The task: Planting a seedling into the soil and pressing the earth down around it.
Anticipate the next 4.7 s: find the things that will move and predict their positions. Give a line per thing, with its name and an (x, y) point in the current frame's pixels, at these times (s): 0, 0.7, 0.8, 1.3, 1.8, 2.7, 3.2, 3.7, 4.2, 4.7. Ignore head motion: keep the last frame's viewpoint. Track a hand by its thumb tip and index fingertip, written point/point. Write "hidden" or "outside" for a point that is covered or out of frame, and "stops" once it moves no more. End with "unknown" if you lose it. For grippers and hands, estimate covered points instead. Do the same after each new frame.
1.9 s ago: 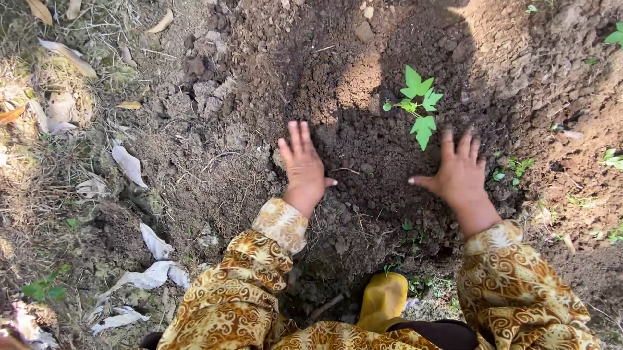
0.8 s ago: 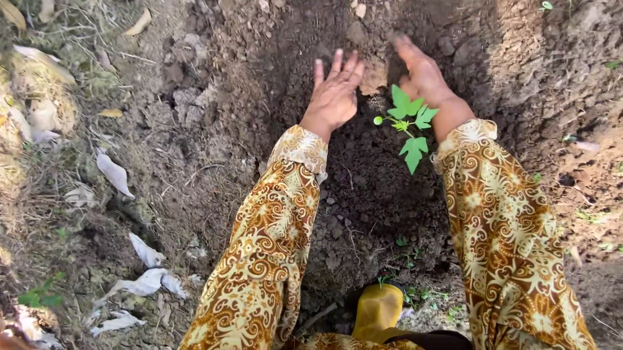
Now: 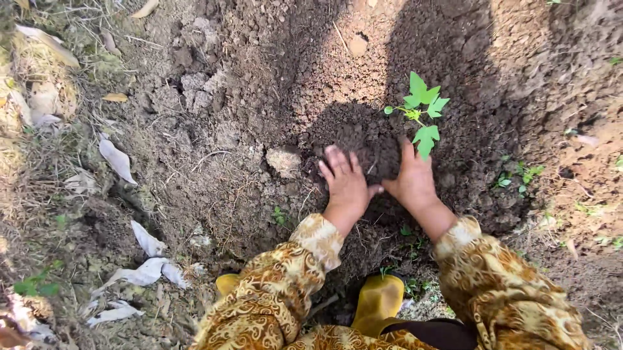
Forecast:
loose dark brown soil: (375, 146) (388, 157) (389, 159) (391, 144) (387, 139) (388, 140) (390, 155) (388, 150) (396, 138) (393, 130)
left hand: (377, 199)/(346, 153) (372, 149)/(331, 109) (355, 131)/(311, 91) (381, 149)/(376, 79) (380, 150)/(369, 84) (384, 162)/(381, 134) (374, 141)/(353, 104) (372, 125)/(368, 88) (365, 92)/(387, 51) (378, 81)/(380, 55)
right hand: (382, 185)/(407, 141) (443, 145)/(452, 110) (441, 124)/(454, 89) (411, 118)/(400, 79) (405, 121)/(390, 86) (388, 158)/(390, 134) (427, 142)/(429, 122) (411, 127)/(415, 95) (435, 91)/(412, 49) (411, 89)/(396, 60)

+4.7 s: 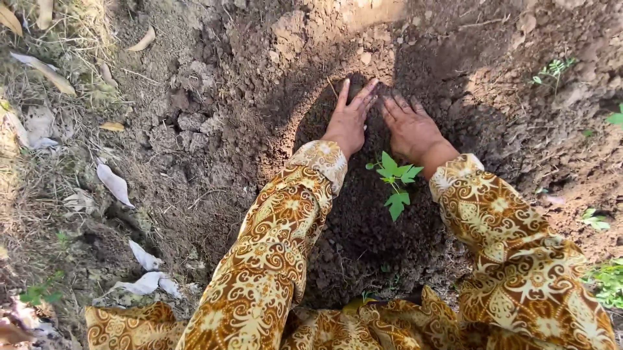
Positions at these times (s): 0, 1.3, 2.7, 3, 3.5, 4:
loose dark brown soil: (378, 175) (372, 198) (358, 228) (359, 232) (361, 229) (364, 212)
left hand: (365, 126)/(369, 100) (365, 220)/(352, 189) (335, 313)/(335, 259) (321, 276)/(297, 230) (303, 234)/(257, 194) (283, 181)/(260, 148)
right hand: (396, 138)/(384, 107) (371, 224)/(376, 195) (345, 302)/(348, 260) (380, 286)/(391, 244) (391, 218)/(436, 189) (445, 187)/(455, 160)

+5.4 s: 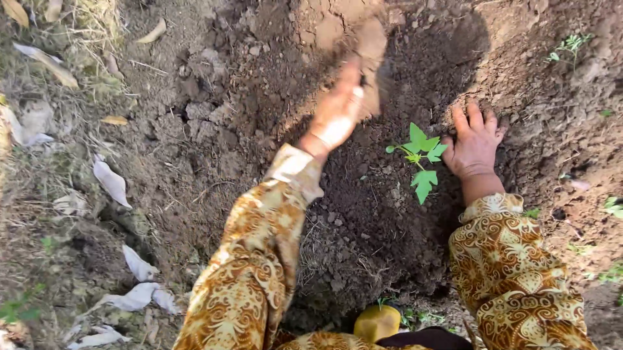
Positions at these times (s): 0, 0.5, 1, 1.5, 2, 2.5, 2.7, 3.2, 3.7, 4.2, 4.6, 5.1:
loose dark brown soil: (385, 175) (384, 186) (388, 184) (392, 186) (393, 192) (378, 218) (380, 214) (385, 202) (388, 189) (384, 186) (386, 191) (384, 193)
small green weed sprig: hidden hidden hidden hidden hidden hidden (418, 220) (545, 146) (402, 70) (402, 70) (396, 74) (532, 44)
left hand: (361, 86)/(352, 54) (312, 137)/(281, 74) (308, 137)/(288, 75) (307, 135)/(289, 84) (378, 226)/(364, 185) (346, 287)/(316, 230) (359, 285)/(334, 236) (307, 177)/(268, 150) (301, 185)/(267, 147) stops
right hand: (444, 140)/(454, 104) (444, 39)/(444, 27) (381, 3)/(388, 21) (472, 133)/(483, 112) (434, 200)/(453, 182) (388, 251)/(427, 213) (375, 255)/(407, 208) (488, 154)/(520, 130) (503, 103)/(520, 89) (472, 70)/(472, 71) (418, 94)/(387, 82) (543, 63)/(548, 28)

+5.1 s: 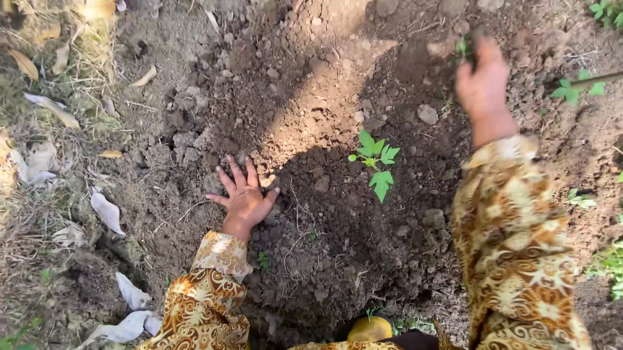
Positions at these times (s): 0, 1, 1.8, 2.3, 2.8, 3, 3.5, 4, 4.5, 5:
loose dark brown soil: (358, 192) (353, 186) (360, 188) (357, 185) (360, 186) (361, 186) (349, 182) (358, 193) (359, 209) (359, 205)
left hand: (278, 189)/(244, 156) (278, 184)/(243, 154) (278, 188)/(244, 155) (277, 186)/(244, 152) (278, 188)/(244, 155) (277, 188)/(245, 154) (278, 185)/(245, 153) (278, 188)/(246, 153) (343, 282)/(318, 239) (352, 278)/(328, 232)
right hand: (472, 61)/(471, 33) (547, 125)/(569, 96) (410, 91)/(414, 55) (449, 64)/(458, 37) (409, 80)/(410, 54) (423, 20)/(442, 1) (337, 91)/(328, 82) (395, 217)/(423, 176) (366, 266)/(385, 221) (370, 274)/(389, 227)

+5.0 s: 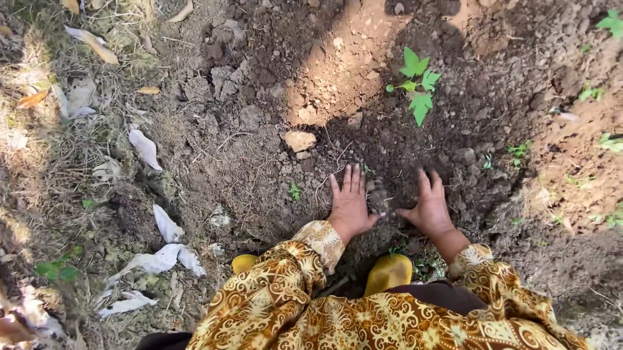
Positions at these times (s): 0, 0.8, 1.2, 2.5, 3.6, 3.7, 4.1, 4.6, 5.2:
loose dark brown soil: (391, 146) (391, 133) (397, 136) (401, 128) (400, 129) (400, 130) (396, 125) (398, 123) (403, 136)
left hand: (380, 215)/(359, 171) (368, 161)/(364, 129) (366, 124)/(342, 84) (393, 107)/(382, 69) (383, 82)/(392, 55) (382, 82)/(391, 55) (390, 111)/(384, 75) (392, 118)/(383, 87) (366, 176)/(348, 135)
right hand: (397, 214)/(420, 168) (378, 159)/(383, 130) (459, 101)/(466, 82) (441, 89)/(439, 77) (414, 96)/(403, 67) (410, 98)/(402, 71) (405, 112)/(410, 85) (395, 125)/(405, 101) (441, 137)/(481, 106)

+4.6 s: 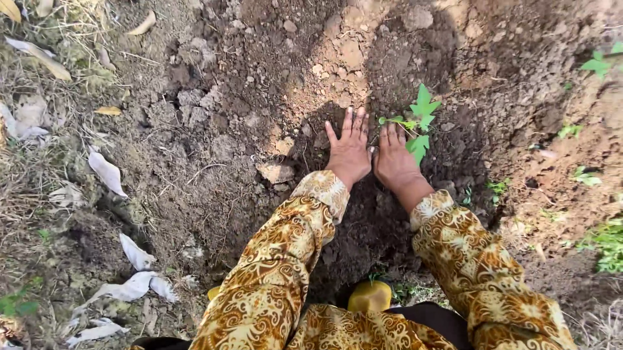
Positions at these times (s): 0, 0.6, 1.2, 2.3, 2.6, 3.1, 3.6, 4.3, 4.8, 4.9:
loose dark brown soil: (380, 151) (384, 166) (380, 169) (378, 158) (381, 147) (380, 140) (379, 146) (376, 150) (374, 156) (372, 156)
left hand: (373, 148)/(364, 115) (346, 207)/(327, 166) (368, 185)/(345, 151) (332, 146)/(345, 113) (362, 109)/(362, 74) (361, 112)/(373, 86) (374, 146)/(371, 113) (371, 156)/(369, 127) (335, 190)/(319, 154) (349, 184)/(328, 148)
right hand: (376, 152)/(387, 126) (422, 167)/(462, 137) (390, 166)/(407, 144) (399, 148)/(407, 120) (401, 109)/(401, 80) (391, 125)/(384, 92) (383, 146)/(387, 117) (371, 156)/(379, 130) (415, 143)/(438, 131) (400, 143)/(416, 128)

